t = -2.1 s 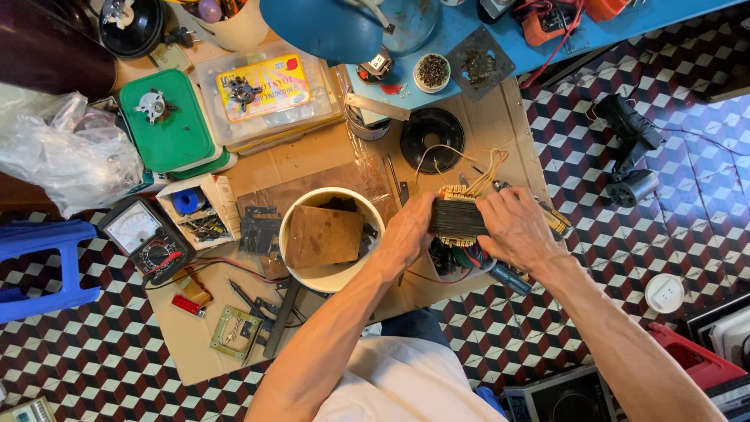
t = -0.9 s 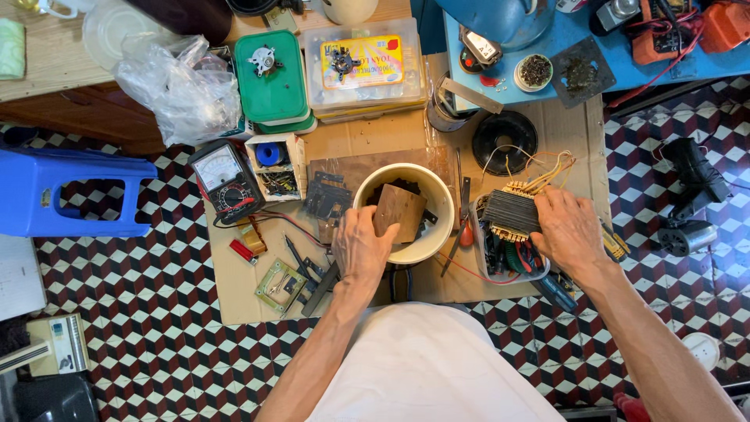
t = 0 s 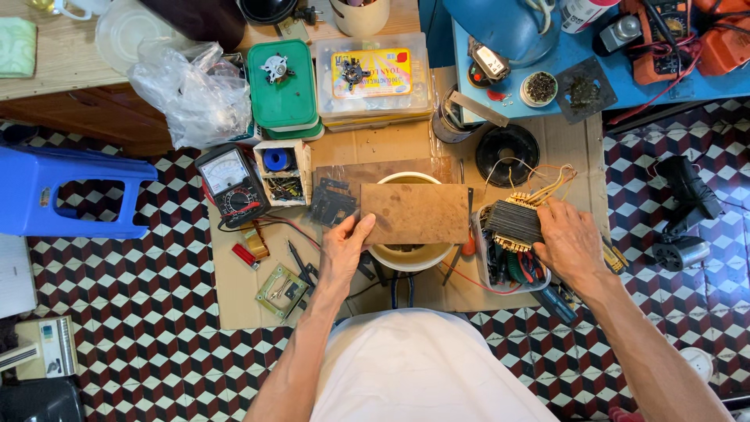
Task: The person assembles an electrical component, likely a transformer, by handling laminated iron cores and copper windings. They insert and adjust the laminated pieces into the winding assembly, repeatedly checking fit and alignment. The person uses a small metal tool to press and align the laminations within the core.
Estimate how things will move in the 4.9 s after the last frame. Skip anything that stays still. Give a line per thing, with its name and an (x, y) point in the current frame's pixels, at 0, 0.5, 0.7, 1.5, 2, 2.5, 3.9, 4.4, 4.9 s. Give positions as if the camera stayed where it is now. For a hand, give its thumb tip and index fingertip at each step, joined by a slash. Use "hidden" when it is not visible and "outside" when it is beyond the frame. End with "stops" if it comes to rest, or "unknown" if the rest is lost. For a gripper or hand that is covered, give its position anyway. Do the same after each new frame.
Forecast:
transformer with laminated core and yellow wires: (514, 223) (515, 220) (514, 221) (511, 220) (523, 226) (519, 227) (409, 221) (415, 217) (403, 236)
left hand: (369, 218)/(374, 211) (376, 228)/(349, 204) (352, 225)/(346, 208) (364, 239)/(349, 220) (496, 220)/(499, 199) (480, 230)/(492, 211) (380, 240)/(379, 200) (351, 219)/(339, 185) (366, 201)/(377, 203)
right hand: (536, 247)/(541, 211) (535, 246)/(539, 206) (536, 247)/(542, 211) (531, 243)/(535, 204) (534, 250)/(542, 210) (537, 247)/(545, 212) (442, 241)/(430, 191) (497, 218)/(498, 200) (454, 207)/(459, 200)

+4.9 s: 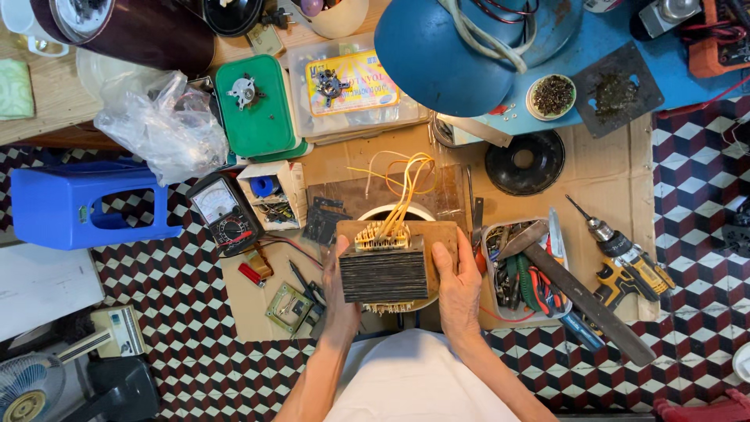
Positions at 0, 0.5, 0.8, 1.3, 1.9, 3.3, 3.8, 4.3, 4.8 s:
transformer with laminated core and yellow wires: (383, 274) (387, 239) (386, 245) (388, 257) (399, 239) (380, 256) stops
brown rectangular wooden board: (397, 254) (401, 222) (400, 223) (400, 230) (396, 226) (389, 232) stops
left hand: (339, 240)/(357, 233) (347, 219)/(358, 210) (348, 215)/(361, 211) (353, 222)/(361, 230) (343, 219)/(357, 217) (364, 299)/(341, 230) (364, 297)/(340, 234) (363, 300)/(343, 238) (357, 307)/(342, 237)
right hand: (438, 247)/(452, 227) (448, 210)/(453, 188) (441, 212)/(457, 183) (441, 219)/(459, 187) (436, 219)/(453, 190) (421, 298)/(417, 216) (430, 298)/(422, 224) stops

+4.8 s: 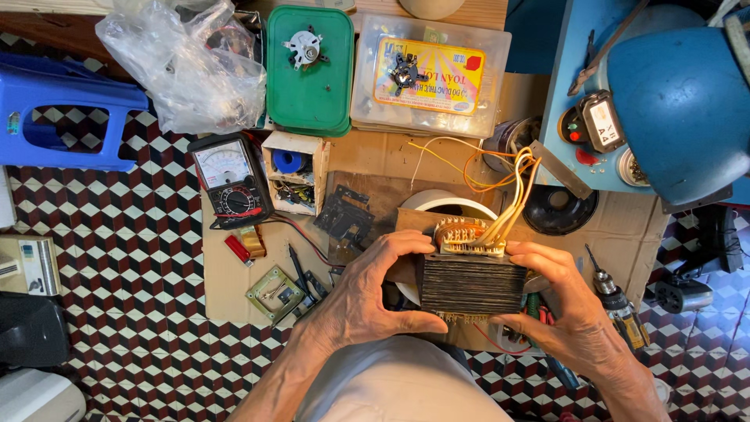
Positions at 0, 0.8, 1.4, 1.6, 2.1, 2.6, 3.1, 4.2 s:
thin dark steel lamination pieces: hidden hidden hidden hidden hidden (340, 222) (322, 287) (458, 372)
left hand: (436, 331)/(426, 246) (437, 250)/(434, 232) (338, 232)/(338, 223) (335, 240)/(314, 220) (352, 227)/(322, 202) (325, 219)/(324, 214) (305, 277)/(317, 276) outside/(490, 413)
right hand: (499, 325)/(515, 256) (504, 314)/(516, 245) (499, 321)/(532, 244) (530, 339)/(584, 293) (519, 383)/(557, 353) (467, 377)/(498, 343) (409, 345)/(409, 320) (481, 340)/(480, 317)

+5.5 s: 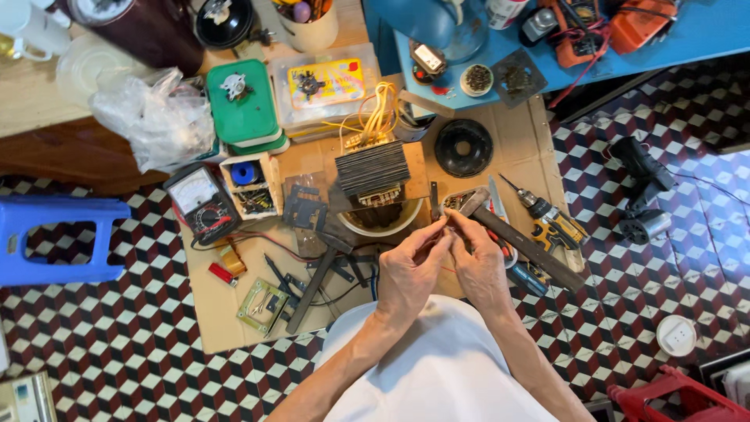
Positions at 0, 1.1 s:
left hand: (446, 242)/(442, 221) (422, 228)/(428, 217)

